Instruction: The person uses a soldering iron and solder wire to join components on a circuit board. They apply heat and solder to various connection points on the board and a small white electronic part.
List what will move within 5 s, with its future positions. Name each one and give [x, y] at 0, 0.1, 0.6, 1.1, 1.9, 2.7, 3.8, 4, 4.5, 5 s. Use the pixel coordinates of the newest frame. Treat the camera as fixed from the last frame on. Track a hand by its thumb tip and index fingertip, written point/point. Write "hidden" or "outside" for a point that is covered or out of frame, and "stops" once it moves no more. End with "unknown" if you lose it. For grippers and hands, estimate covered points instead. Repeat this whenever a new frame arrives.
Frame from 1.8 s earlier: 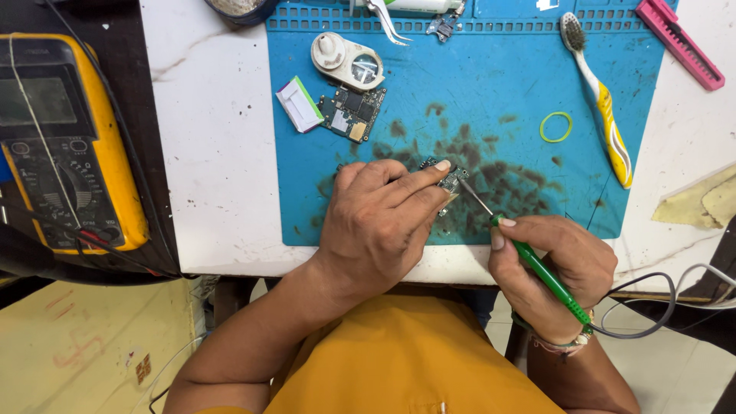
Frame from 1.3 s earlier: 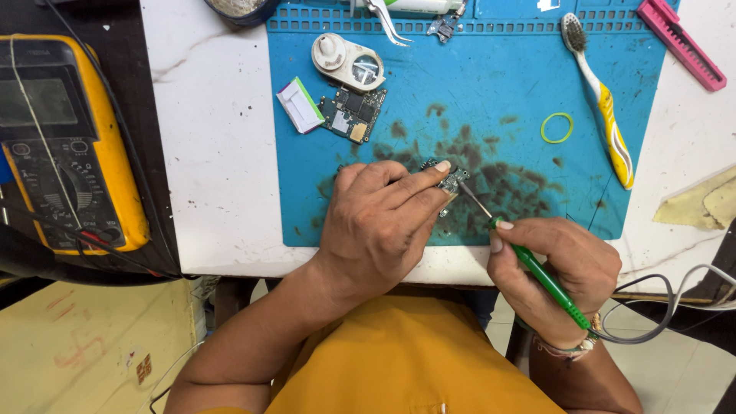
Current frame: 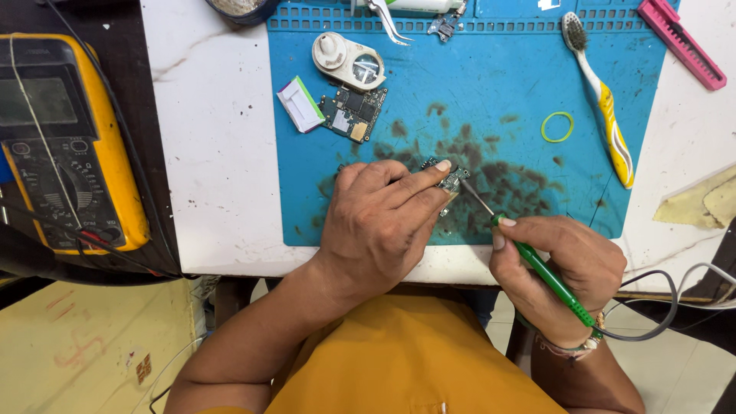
left hand: [439, 208]/[447, 190] [439, 208]/[445, 192] [440, 205]/[449, 189] [434, 206]/[448, 188] [430, 204]/[445, 189] stops
right hand: [502, 232]/[511, 222] [501, 236]/[511, 226] [515, 229]/[530, 218] [504, 231]/[517, 224] stops

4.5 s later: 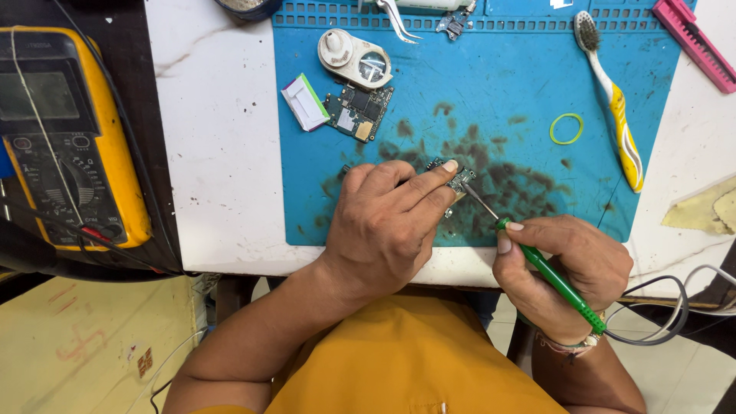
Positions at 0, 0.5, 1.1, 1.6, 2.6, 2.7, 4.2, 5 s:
green soldering iron: [532, 255] [538, 257] [535, 256] [535, 258] [534, 256] [535, 257] [493, 200] [504, 172]
L-shaped circuit board: [455, 181] [456, 181] [457, 180] [457, 181] [457, 180] [457, 181] [427, 196] [451, 168]
left hand: [433, 204]/[448, 190] [433, 204]/[448, 190] [431, 203]/[449, 188] [432, 205]/[448, 190] [432, 205]/[449, 191] [433, 205]/[448, 190] [395, 222]/[397, 212] [397, 221]/[401, 209]
right hand: [508, 234]/[521, 225] [512, 233]/[526, 226] [509, 235]/[522, 226] [510, 233]/[522, 226] [510, 234]/[523, 227] [510, 233]/[522, 226] [434, 221]/[472, 178] [455, 199]/[481, 153]

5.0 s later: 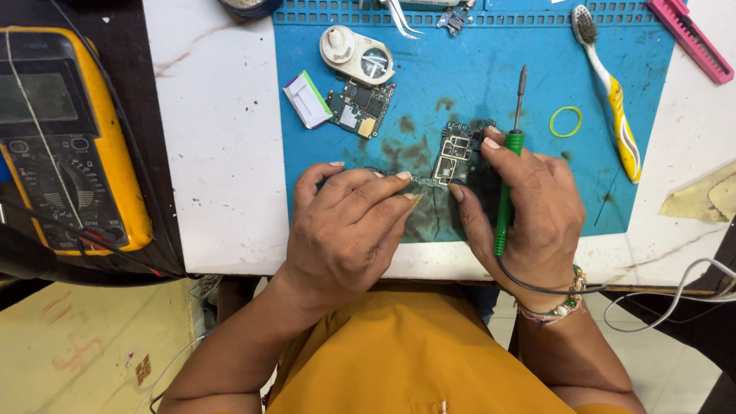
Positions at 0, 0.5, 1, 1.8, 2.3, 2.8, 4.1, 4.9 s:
green soldering iron: [512, 161] [520, 179] [486, 218] [532, 235] [510, 234] [508, 242] [484, 253] [484, 252]
left hand: [406, 211]/[410, 199] [407, 206]/[409, 191] [407, 234]/[426, 217] [407, 208]/[411, 196] [407, 210]/[409, 200] [408, 210]/[405, 196] stops
right hand: [462, 189]/[490, 142] [475, 190]/[498, 163] [448, 229]/[461, 216] [539, 245]/[533, 200] [491, 223]/[508, 206] [488, 226]/[501, 210] [456, 232]/[468, 224] [457, 229]/[468, 222]

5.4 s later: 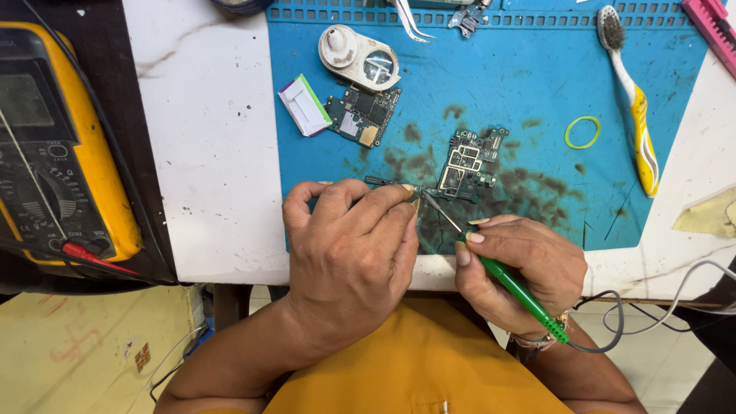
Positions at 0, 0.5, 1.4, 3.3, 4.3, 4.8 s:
green soldering iron: [493, 267] [492, 267] [492, 267] [490, 267] [534, 266] [531, 191]
right hand: [464, 241]/[477, 235] [463, 242]/[476, 236] [464, 240]/[475, 234] [462, 240]/[473, 234] [496, 236]/[511, 227] [471, 199]/[512, 174]

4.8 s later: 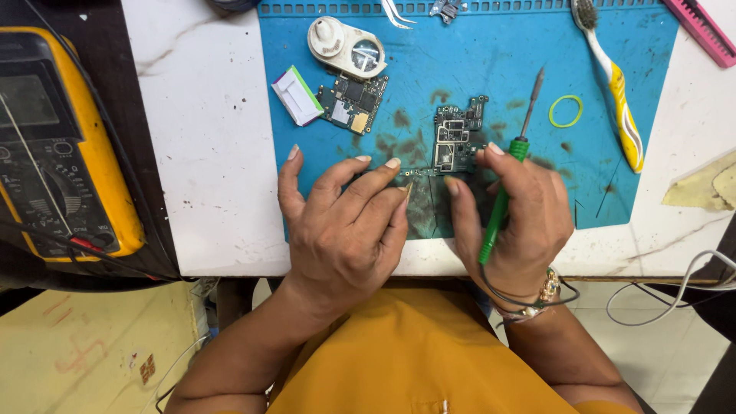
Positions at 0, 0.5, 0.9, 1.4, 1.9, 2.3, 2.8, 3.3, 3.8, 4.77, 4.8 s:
green soldering iron: [512, 168] [510, 227] [516, 239] [506, 246] [501, 250] [500, 251] [496, 252] [490, 251] stops
right hand: [457, 181]/[492, 151] [496, 217]/[507, 202] [499, 228]/[516, 214] [486, 230]/[503, 219] [478, 231]/[492, 221] [477, 232]/[490, 222] [472, 233]/[487, 222] [467, 231]/[481, 222] stops

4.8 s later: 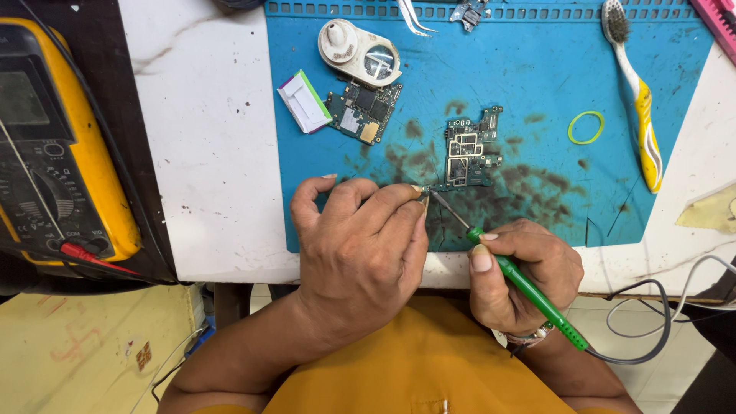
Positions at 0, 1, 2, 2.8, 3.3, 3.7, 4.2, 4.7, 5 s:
left hand: [420, 219]/[415, 203] [421, 217]/[414, 202] [421, 217]/[415, 202] [422, 218]/[416, 202] [422, 218]/[416, 202] [422, 217]/[416, 202] [424, 218]/[418, 201] [424, 222]/[426, 206] [427, 222]/[430, 206]

